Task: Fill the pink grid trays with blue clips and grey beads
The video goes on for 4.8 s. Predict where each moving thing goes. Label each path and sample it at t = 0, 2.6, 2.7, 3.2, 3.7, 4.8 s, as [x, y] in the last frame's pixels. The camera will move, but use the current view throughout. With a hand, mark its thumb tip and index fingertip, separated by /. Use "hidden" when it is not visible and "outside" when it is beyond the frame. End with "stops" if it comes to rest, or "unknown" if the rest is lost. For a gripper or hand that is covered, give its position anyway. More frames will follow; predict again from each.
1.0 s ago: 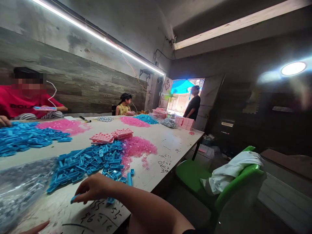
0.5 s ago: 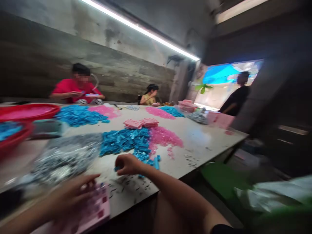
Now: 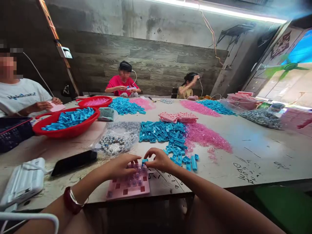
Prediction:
pink grid tray: [130, 184] [138, 178] [134, 181] [130, 184] stops
small blue clip: hidden [159, 144] [159, 147] [143, 162] hidden [142, 164]
left hand: [136, 171]/[143, 159] [146, 165]/[144, 169] [145, 164]/[145, 164] [139, 166]/[142, 163] [138, 165]/[141, 165] [140, 164]/[141, 166]
right hand: [146, 163]/[144, 160] [161, 148]/[160, 142] [160, 150]/[157, 143] [145, 164]/[143, 162] [146, 164]/[141, 164] [145, 168]/[141, 168]

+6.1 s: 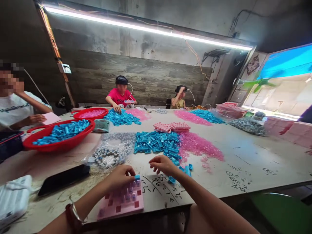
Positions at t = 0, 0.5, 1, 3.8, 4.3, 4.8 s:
pink grid tray: [122, 198] [122, 201] [141, 186] [134, 180] stops
small blue clip: [137, 177] [135, 178] hidden [147, 165] stops
left hand: [134, 178]/[135, 179] [135, 203]/[140, 172] [139, 188]/[146, 162] unknown
right hand: [152, 166]/[148, 165] [140, 178]/[138, 180] [140, 162]/[142, 173] [167, 155]/[163, 154] [167, 154]/[159, 152] [157, 159]/[151, 156]

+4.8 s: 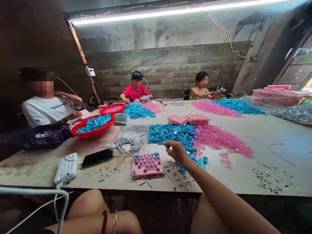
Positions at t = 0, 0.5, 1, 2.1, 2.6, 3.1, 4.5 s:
small blue clip: [167, 146] [144, 170] [147, 167] stops
right hand: [169, 148]/[163, 145] [148, 172]/[143, 168] [146, 172]/[145, 167] [149, 170]/[147, 167] stops

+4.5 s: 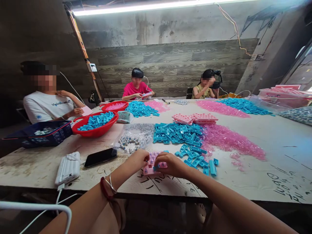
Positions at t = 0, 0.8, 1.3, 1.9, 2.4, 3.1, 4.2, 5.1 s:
pink grid tray: [153, 164] [153, 163] [156, 165] [155, 167] [155, 168] [156, 167] [162, 164] [163, 162]
small blue clip: [156, 168] [157, 167] [152, 159] [150, 160] [151, 156] [152, 155] [150, 162] hidden
left hand: [144, 162]/[147, 163] [145, 165]/[148, 157] [148, 166]/[152, 158] [148, 163]/[149, 162] [150, 162]/[148, 165] [150, 165]/[147, 169] [132, 149]/[135, 147] [159, 168]/[163, 170]
right hand: [157, 170]/[155, 169] [159, 170]/[156, 168] [155, 162]/[154, 160] [152, 164]/[151, 163] [152, 163]/[152, 167] [150, 165]/[153, 170] [173, 141]/[172, 140] [173, 170]/[169, 166]

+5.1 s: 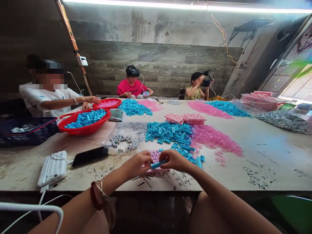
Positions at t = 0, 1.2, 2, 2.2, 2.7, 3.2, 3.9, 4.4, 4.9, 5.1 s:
long blue clip: [158, 164] [166, 155] [165, 156] [165, 156] [164, 157] [155, 165] [154, 167] stops
left hand: [150, 166]/[154, 167] [153, 169]/[152, 166] [152, 169]/[153, 166] [151, 168]/[154, 166] [152, 169]/[153, 166] [151, 168]/[150, 167] [146, 169]/[147, 170] stops
right hand: [163, 167]/[160, 164] [170, 159]/[168, 156] [169, 159]/[168, 157] [169, 159]/[168, 157] [168, 160]/[166, 158] [160, 167]/[157, 165] [162, 168]/[155, 168] [161, 169]/[157, 171] [162, 167]/[158, 168] [160, 168]/[159, 171]

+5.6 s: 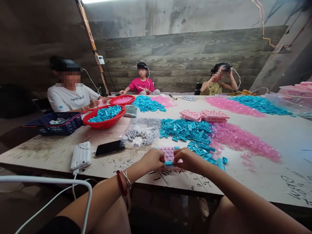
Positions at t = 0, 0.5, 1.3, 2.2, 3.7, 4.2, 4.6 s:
long blue clip: [169, 163] [169, 164] [182, 157] [182, 157] [181, 157] [181, 157] [174, 157]
left hand: [163, 166]/[163, 166] [163, 165]/[163, 166] [171, 166]/[167, 164] [169, 163]/[168, 165] [166, 163]/[169, 165] [165, 163]/[169, 165] [168, 157]/[170, 158]
right hand: [176, 164]/[175, 169] [176, 164]/[173, 167] [186, 158]/[183, 158] [187, 159]/[184, 158] [186, 160]/[182, 158] [186, 160]/[182, 159] [175, 158]/[172, 156]

